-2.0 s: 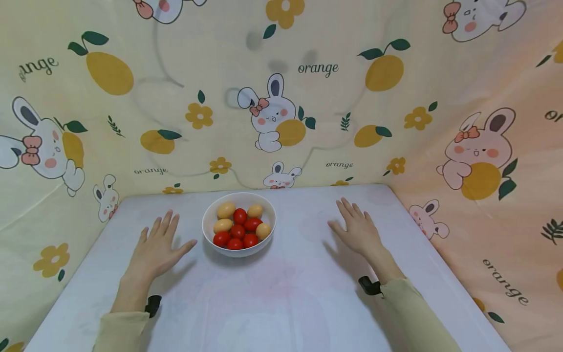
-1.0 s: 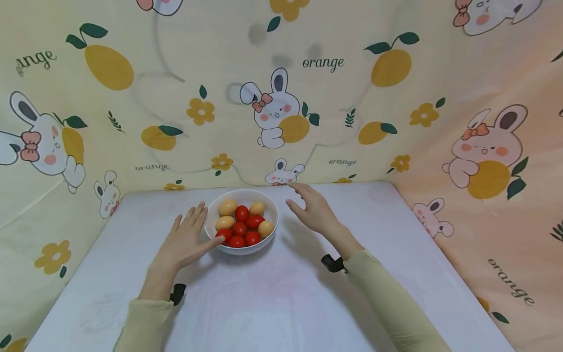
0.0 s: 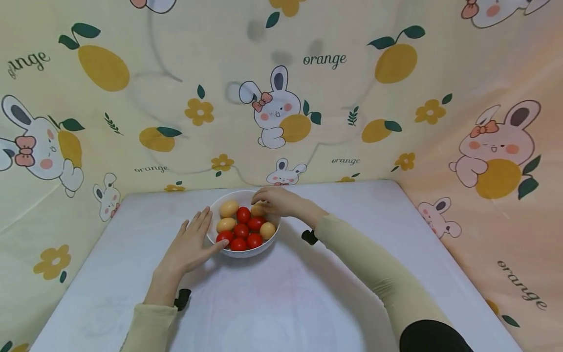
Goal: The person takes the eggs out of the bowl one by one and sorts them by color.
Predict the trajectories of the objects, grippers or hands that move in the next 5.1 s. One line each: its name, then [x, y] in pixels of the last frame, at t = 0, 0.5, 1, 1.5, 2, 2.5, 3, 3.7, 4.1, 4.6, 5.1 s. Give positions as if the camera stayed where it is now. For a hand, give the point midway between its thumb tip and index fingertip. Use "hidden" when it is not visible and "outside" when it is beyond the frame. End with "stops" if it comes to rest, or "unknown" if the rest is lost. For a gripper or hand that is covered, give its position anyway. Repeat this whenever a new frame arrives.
pale yellow egg: [258, 210] [256, 210] [257, 212] [258, 212] [260, 208] [265, 197] [290, 194] [293, 218] stops
right hand: [261, 207] [257, 212] [258, 215] [259, 213] [263, 210] [268, 199] [292, 196] [295, 219] stops

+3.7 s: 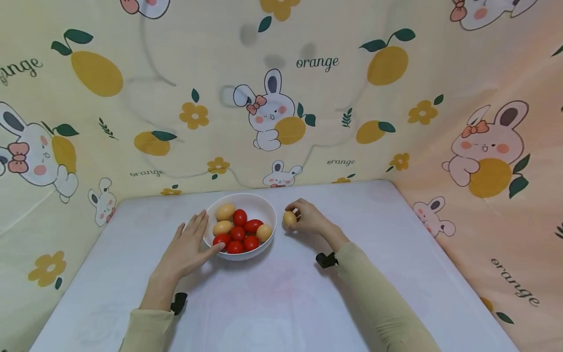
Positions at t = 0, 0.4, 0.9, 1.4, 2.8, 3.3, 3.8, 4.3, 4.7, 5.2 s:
right hand: [291, 220] [290, 222] [289, 221] [289, 221] [264, 218] [264, 228] [262, 236] [262, 236] [262, 234] [260, 226]

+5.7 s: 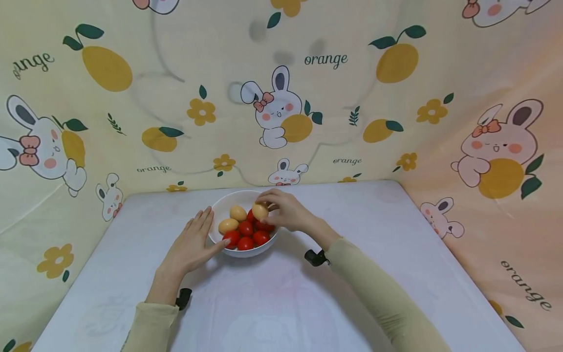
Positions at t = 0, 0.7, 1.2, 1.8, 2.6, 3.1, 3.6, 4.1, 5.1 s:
pale yellow egg: [259, 212] [285, 204] [301, 209] [307, 217] stops
right hand: [264, 213] [289, 204] [306, 208] [313, 216] [311, 218] [311, 216] [303, 205] [279, 201] [249, 211]

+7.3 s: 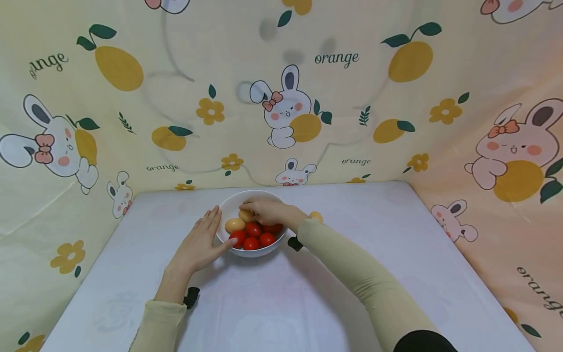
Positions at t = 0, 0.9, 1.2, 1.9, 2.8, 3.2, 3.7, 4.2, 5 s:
pale yellow egg: [246, 214] [251, 207] [258, 203] [281, 200] [319, 203] [330, 208] [330, 217] stops
right hand: [252, 213] [256, 206] [262, 203] [287, 199] [325, 202] [336, 208] [336, 216] stops

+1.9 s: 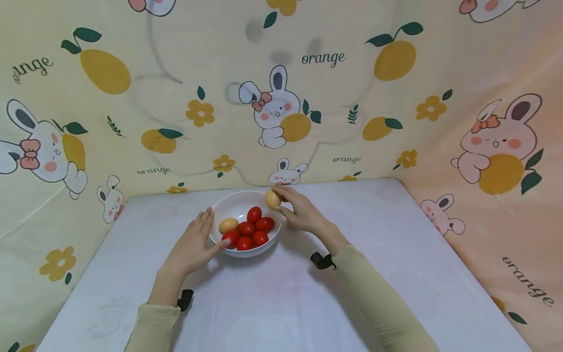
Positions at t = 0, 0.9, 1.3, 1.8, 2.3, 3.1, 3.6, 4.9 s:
pale yellow egg: [273, 199] [310, 201] [321, 206] [322, 215] stops
right hand: [279, 199] [316, 201] [328, 206] [329, 214] [327, 216] [327, 215] [321, 204] [264, 207]

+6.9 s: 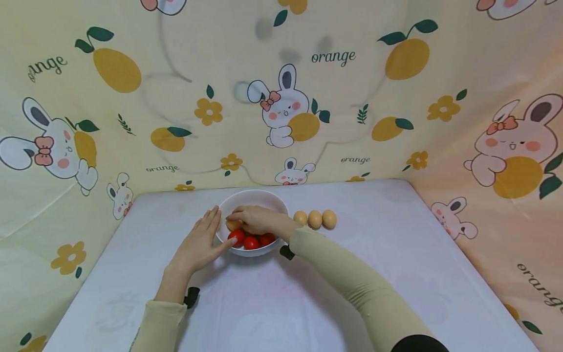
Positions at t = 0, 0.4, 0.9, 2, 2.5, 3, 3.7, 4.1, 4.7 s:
pale yellow egg: [234, 224] [235, 225] [237, 223] [248, 216] [265, 210] [287, 204] [327, 205] [340, 208] [344, 216]
right hand: [239, 223] [242, 225] [243, 223] [251, 217] [269, 210] [292, 206] [332, 206] [345, 207] [351, 213]

